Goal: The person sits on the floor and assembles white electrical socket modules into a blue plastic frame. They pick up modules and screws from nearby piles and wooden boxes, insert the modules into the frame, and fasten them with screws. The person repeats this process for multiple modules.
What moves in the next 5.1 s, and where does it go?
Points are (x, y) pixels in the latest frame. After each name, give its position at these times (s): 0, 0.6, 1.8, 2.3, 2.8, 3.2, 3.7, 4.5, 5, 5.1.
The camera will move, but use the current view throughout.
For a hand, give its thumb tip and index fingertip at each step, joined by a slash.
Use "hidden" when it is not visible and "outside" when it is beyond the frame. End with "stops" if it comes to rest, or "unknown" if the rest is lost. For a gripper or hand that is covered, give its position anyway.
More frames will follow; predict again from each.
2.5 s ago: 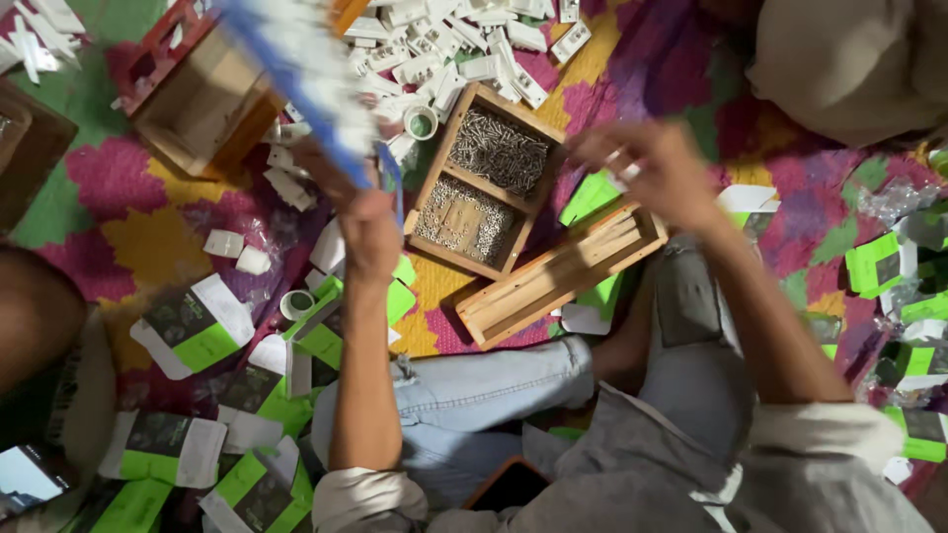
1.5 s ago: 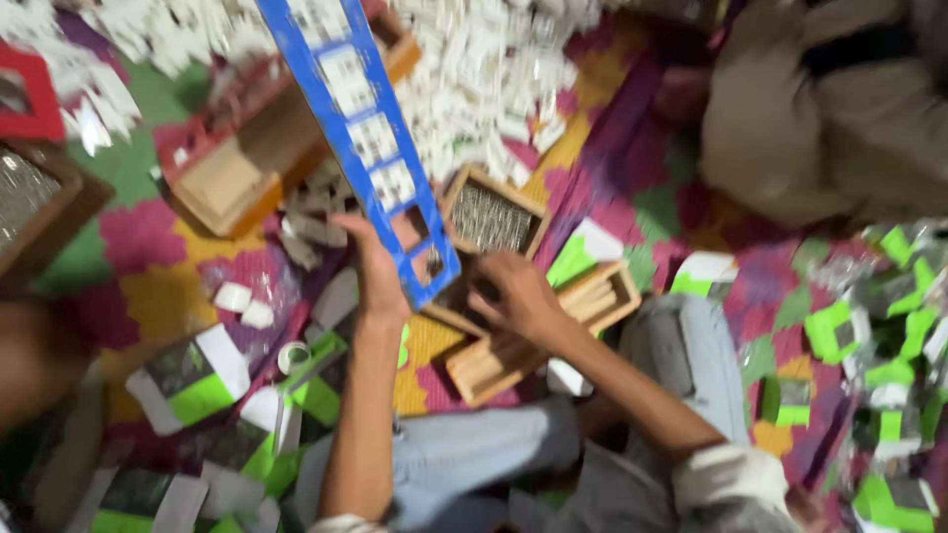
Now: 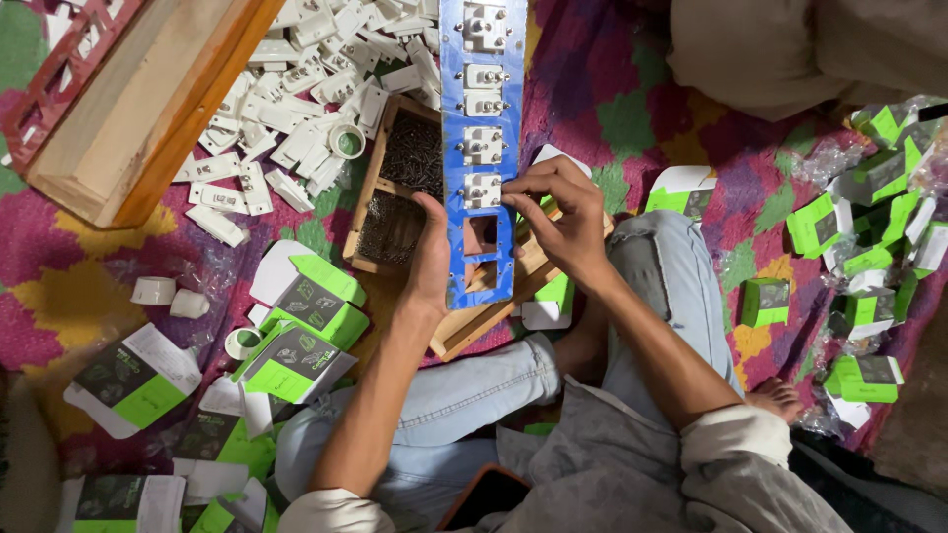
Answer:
blue plastic socket frame: (481, 133) (485, 135) (458, 133) (459, 131) (476, 131) (592, 150) (575, 150) (514, 232) (443, 180) (444, 182)
left hand: (416, 194)/(501, 191) (419, 194)/(503, 191) (394, 189)/(487, 175) (393, 188)/(485, 176) (444, 199)/(486, 177) (567, 284)/(520, 190) (429, 186)/(452, 151) (509, 238)/(508, 213) (406, 176)/(405, 158) (408, 178)/(403, 160)
right hand: (507, 199)/(508, 185) (507, 194)/(514, 184) (497, 234)/(495, 184) (494, 231)/(501, 181) (518, 212)/(533, 152) (557, 214)/(587, 128) (633, 145)/(598, 103) (600, 153)/(589, 140) (540, 197)/(570, 158) (537, 204)/(571, 159)

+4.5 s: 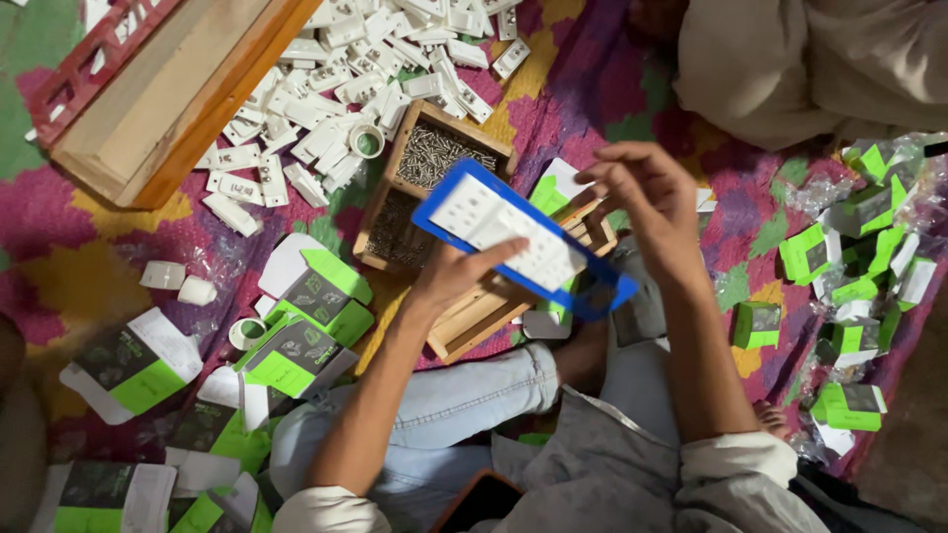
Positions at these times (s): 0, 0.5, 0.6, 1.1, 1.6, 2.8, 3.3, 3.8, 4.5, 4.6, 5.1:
blue plastic socket frame: (521, 241) (454, 187) (455, 188) (412, 175) (370, 163) (381, 340) (381, 408) (373, 524) (431, 428) (431, 364) (438, 301)
narrow white switch module: hidden hidden hidden hidden hidden hidden (732, 292) (617, 310) (802, 130) (664, 212) (525, 244)
left hand: (517, 246)/(516, 223) (419, 181)/(418, 164) (421, 182)/(415, 166) (438, 182)/(428, 164) (412, 152)/(396, 132) (414, 336)/(389, 302) (406, 399)/(361, 372) (411, 511)/(346, 505) (474, 421)/(451, 393) (475, 366)/(459, 343) (489, 308)/(472, 291)
right hand: (611, 168)/(600, 156) (548, 209)/(578, 173) (544, 216)/(579, 174) (519, 1)/outside (385, 28)/outside (794, 300)/(815, 281) (734, 307)/(712, 287) (624, 325)/(601, 305) (774, 170)/(812, 146) (662, 241)/(685, 212) (528, 266)/(544, 227)

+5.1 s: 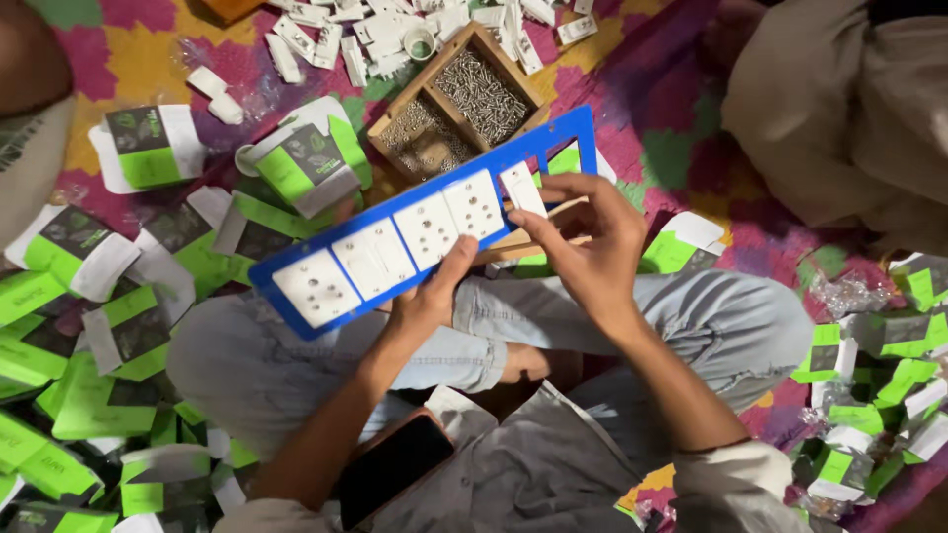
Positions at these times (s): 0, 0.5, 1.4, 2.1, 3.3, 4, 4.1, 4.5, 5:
blue plastic socket frame: (430, 230) (426, 238) (402, 221) (359, 209) (390, 209) (392, 207) (392, 208) (387, 207) (395, 220)
narrow white switch module: (523, 192) (518, 220) (490, 243) (472, 236) (486, 238) (480, 238) (481, 239) (487, 240) (486, 248)
small metal screw: hidden hidden hidden hidden (579, 137) (532, 190) (525, 198) (494, 232) hidden
left hand: (472, 256)/(463, 234) (465, 265)/(458, 242) (467, 257)/(455, 226) (450, 238)/(445, 214) (486, 251)/(472, 232) (482, 246)/(472, 231) (483, 246)/(471, 231) (485, 244)/(472, 232) (497, 255)/(485, 238)
right hand: (517, 215)/(546, 184) (516, 235)/(541, 209) (508, 254)/(514, 209) (509, 91)/(497, 73) (577, 147)/(569, 135) (539, 191)/(546, 184) (521, 211)/(521, 206) (503, 232)/(501, 223) (495, 246)/(500, 234)

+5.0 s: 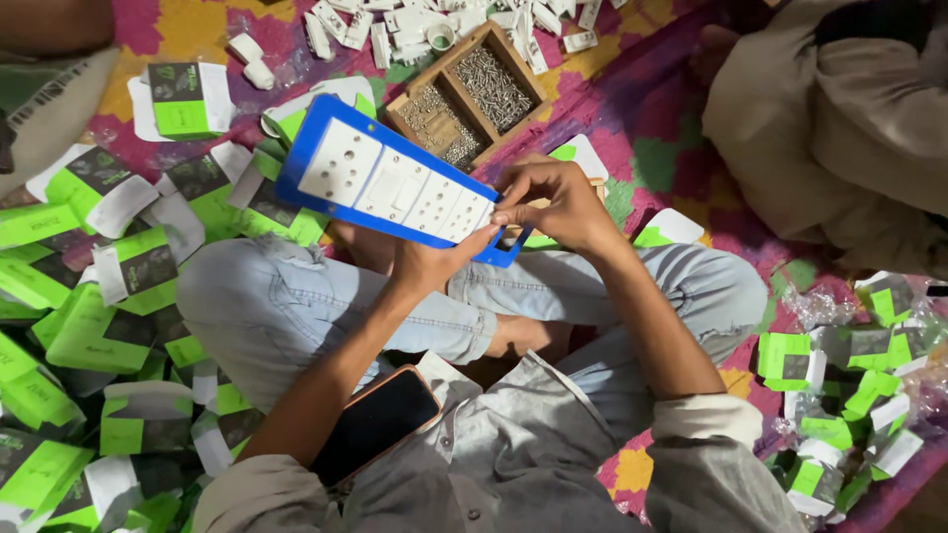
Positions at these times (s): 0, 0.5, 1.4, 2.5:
blue plastic socket frame: (403, 185) (402, 178) (406, 158) (472, 221)
narrow white switch module: (484, 219) (490, 218) (486, 208) (514, 217)
left hand: (494, 227)/(484, 210) (495, 228)/(481, 208) (491, 217)/(472, 189) (507, 263)/(502, 188)
right hand: (493, 217)/(498, 207) (500, 218)/(503, 190) (501, 198)/(506, 191) (624, 118)/(560, 168)

